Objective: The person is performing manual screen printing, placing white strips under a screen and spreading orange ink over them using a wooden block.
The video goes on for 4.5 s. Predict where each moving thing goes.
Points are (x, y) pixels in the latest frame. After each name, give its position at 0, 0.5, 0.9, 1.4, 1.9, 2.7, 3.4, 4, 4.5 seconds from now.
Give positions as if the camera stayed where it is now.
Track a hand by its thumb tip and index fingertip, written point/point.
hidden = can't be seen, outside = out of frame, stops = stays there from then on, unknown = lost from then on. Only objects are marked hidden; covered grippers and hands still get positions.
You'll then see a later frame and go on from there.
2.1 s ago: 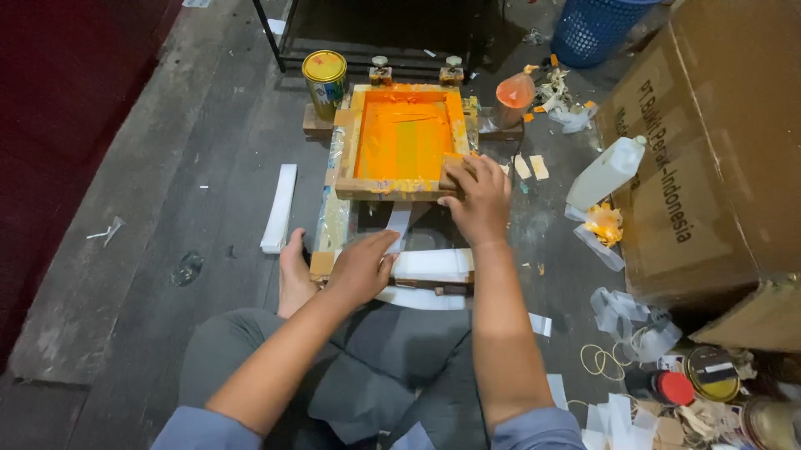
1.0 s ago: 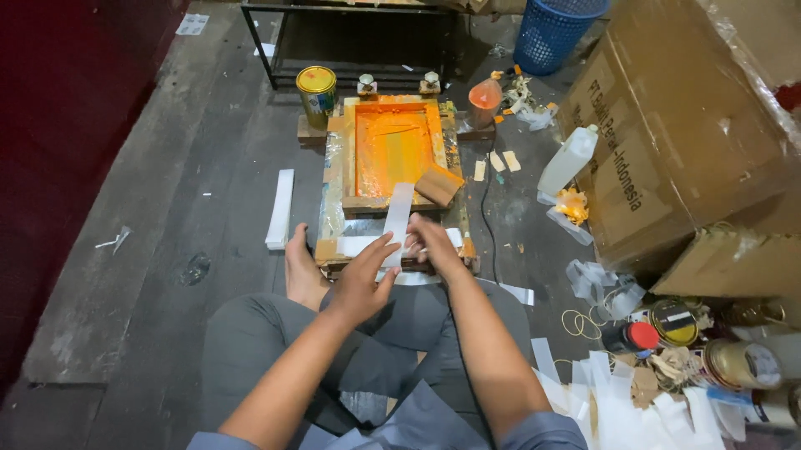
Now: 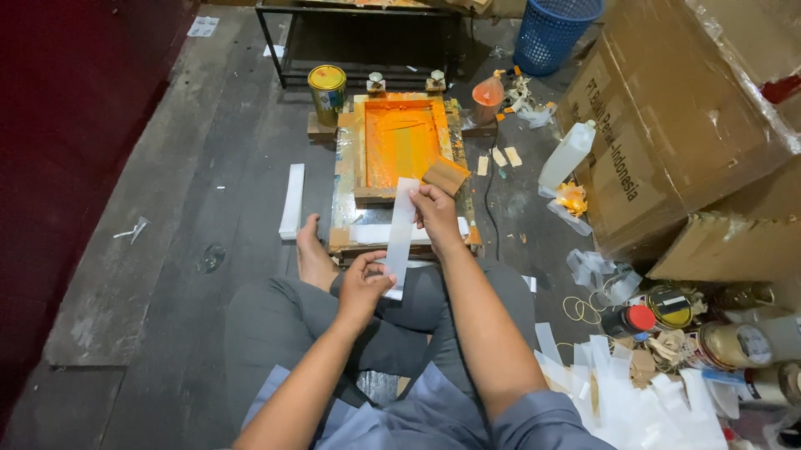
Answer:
translucent white strip: (400, 238) (387, 219) (384, 226) (365, 199) (363, 186) (398, 231) (389, 221) (397, 241) (380, 235)
left hand: (396, 279)/(385, 254) (385, 265)/(373, 243) (377, 236)/(373, 224) (365, 180)/(363, 179) (356, 170)/(356, 166) (365, 260)/(376, 242) (375, 264)/(374, 237) (377, 287)/(379, 262) (360, 275)/(357, 259)
right hand: (412, 193)/(411, 193) (391, 211)/(391, 199) (388, 234)/(384, 216) (380, 250)/(377, 241) (396, 237)/(394, 231) (440, 197)/(438, 188) (389, 242)/(385, 224) (415, 215)/(417, 209) (396, 214)/(401, 208)

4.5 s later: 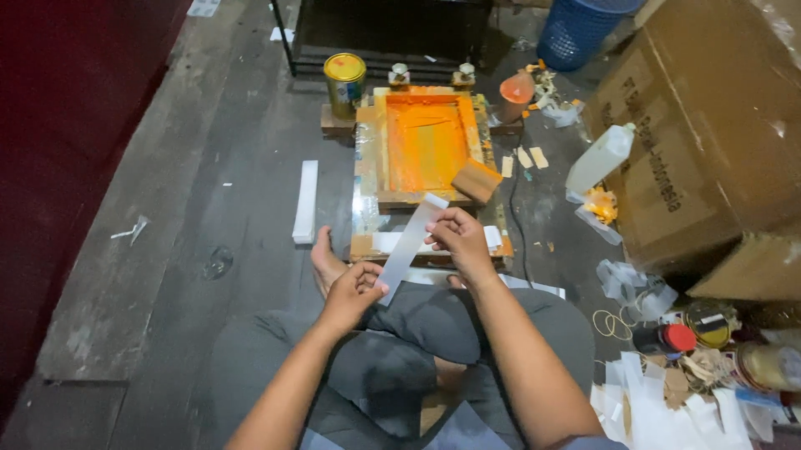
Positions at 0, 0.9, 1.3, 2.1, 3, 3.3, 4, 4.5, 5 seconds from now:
translucent white strip: (409, 247) (347, 212) (332, 243) (298, 195) (300, 190) (299, 193) (293, 188) (308, 189) hidden
left hand: (386, 290)/(381, 272) (345, 254)/(341, 249) (315, 239)/(323, 234) (301, 204)/(294, 184) (299, 230)/(297, 215) (299, 231)/(299, 220) (298, 214)/(292, 205) (336, 225)/(346, 207) (372, 232)/(383, 217)
right hand: (428, 226)/(433, 219) (359, 195)/(363, 189) (351, 245)/(351, 247) (316, 224)/(314, 206) (314, 168)/(312, 168) (315, 176)/(312, 175) (316, 162)/(318, 157) (466, 179)/(467, 165) (478, 206)/(480, 191)

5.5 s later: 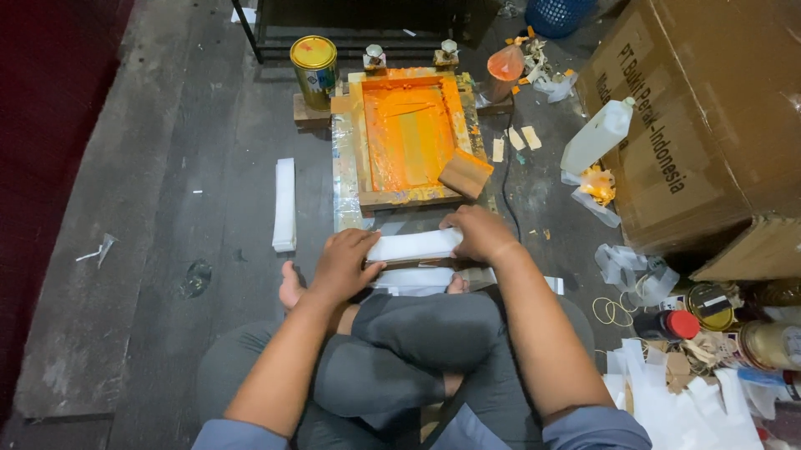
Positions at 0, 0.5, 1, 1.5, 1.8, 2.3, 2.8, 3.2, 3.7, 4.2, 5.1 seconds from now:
translucent white strip: (414, 245) (413, 244) (414, 231) (412, 216) (412, 212) (414, 192) (407, 206) (418, 214) (420, 211) (385, 209) (367, 206)
left hand: (381, 265)/(380, 237) (381, 259)/(382, 236) (375, 248)/(367, 219) (358, 234)/(355, 220) (361, 238)/(358, 223) (378, 244)/(372, 234) (393, 256)/(385, 251) (396, 266)/(389, 260) (381, 254)/(381, 249) (333, 217)/(334, 219) (372, 235)/(363, 214)
right hand: (454, 254)/(446, 231) (454, 254)/(448, 233) (445, 238)/(442, 215) (452, 218)/(454, 184) (455, 203)/(469, 172) (413, 220)/(417, 199) (403, 229)/(405, 217) (437, 195)/(438, 186) (457, 187)/(461, 175) (437, 210)/(435, 193) (394, 253)/(392, 242)

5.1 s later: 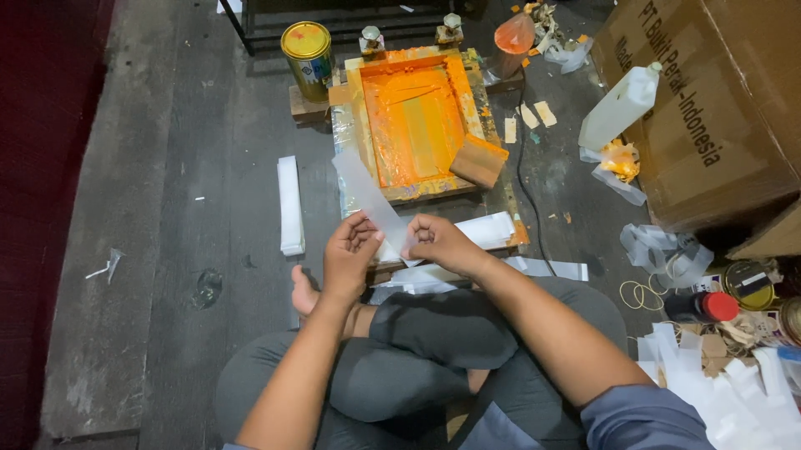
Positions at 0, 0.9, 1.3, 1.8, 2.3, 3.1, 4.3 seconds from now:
wooden screen frame with orange ink: (414, 122) (414, 122) (414, 122) (414, 122) (414, 122) (414, 80) (418, 72)
wooden squeegee block: (478, 161) (478, 161) (478, 161) (478, 161) (472, 159) (483, 77) (486, 62)
translucent white strip: (374, 205) (414, 232) (422, 230) (412, 230) (397, 232) (409, 224) (430, 178)
left hand: (382, 235)/(371, 213) (399, 254)/(402, 227) (400, 256)/(405, 232) (393, 252)/(397, 230) (384, 249)/(386, 228) (398, 223)/(398, 209) (425, 170)/(417, 166)
right hand: (406, 254)/(404, 242) (430, 210)/(430, 201) (438, 198)/(439, 194) (442, 197)/(446, 158) (452, 197)/(449, 162) (454, 119)/(467, 95) (457, 103)/(465, 83)

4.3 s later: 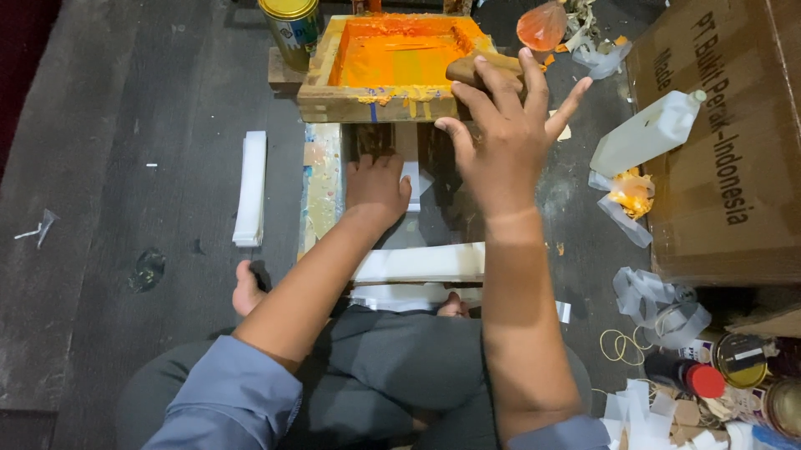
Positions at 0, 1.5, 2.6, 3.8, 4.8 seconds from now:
wooden screen frame with orange ink: (400, 65) (405, 121) stops
wooden squeegee block: (483, 71) (465, 182) (410, 141) (411, 148) (411, 127)
left hand: (405, 177)/(398, 168) (334, 196)/(296, 176) stops
right hand: (443, 115)/(454, 92) (458, 209)/(457, 160) (407, 148)/(391, 135) (412, 159)/(397, 147) (408, 131)/(397, 122)

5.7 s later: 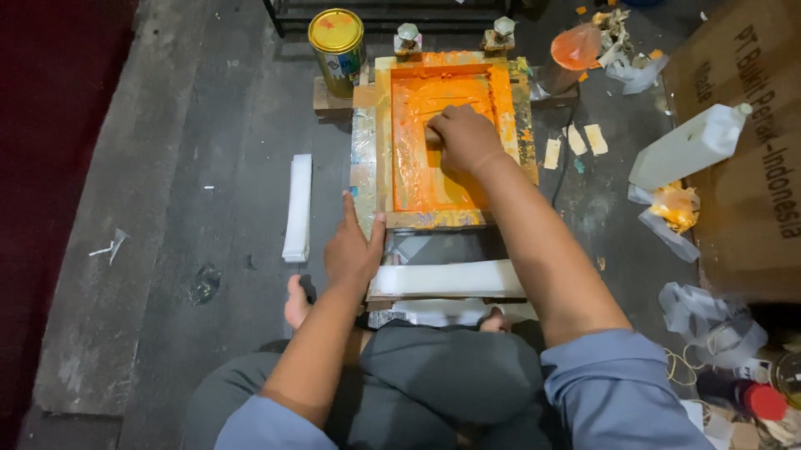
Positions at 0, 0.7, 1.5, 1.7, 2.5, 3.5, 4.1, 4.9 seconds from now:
wooden screen frame with orange ink: (446, 141) (446, 141) (446, 141) (446, 141) (448, 118) (448, 104) (449, 123) (441, 140)
wooden squeegee block: (454, 140) (451, 138) (484, 203) (507, 202) (520, 153) (526, 129) (519, 163) (497, 193)
translucent white strip: hidden hidden hidden hidden (457, 216) (459, 193) (445, 263) (390, 214)
left hand: (381, 214)/(346, 197) (382, 216)/(347, 198) (383, 217)/(347, 197) (383, 218)/(348, 199) (344, 213)/(344, 205) (432, 223)/(413, 200) (425, 291)/(421, 284) (410, 266)/(404, 219)
right hand: (445, 145)/(435, 134) (449, 135)/(431, 128) (488, 218)/(467, 197) (503, 225)/(483, 203) (498, 189)/(503, 159) (495, 171)/(515, 137) (495, 201)/(501, 165) (445, 226)/(443, 195)

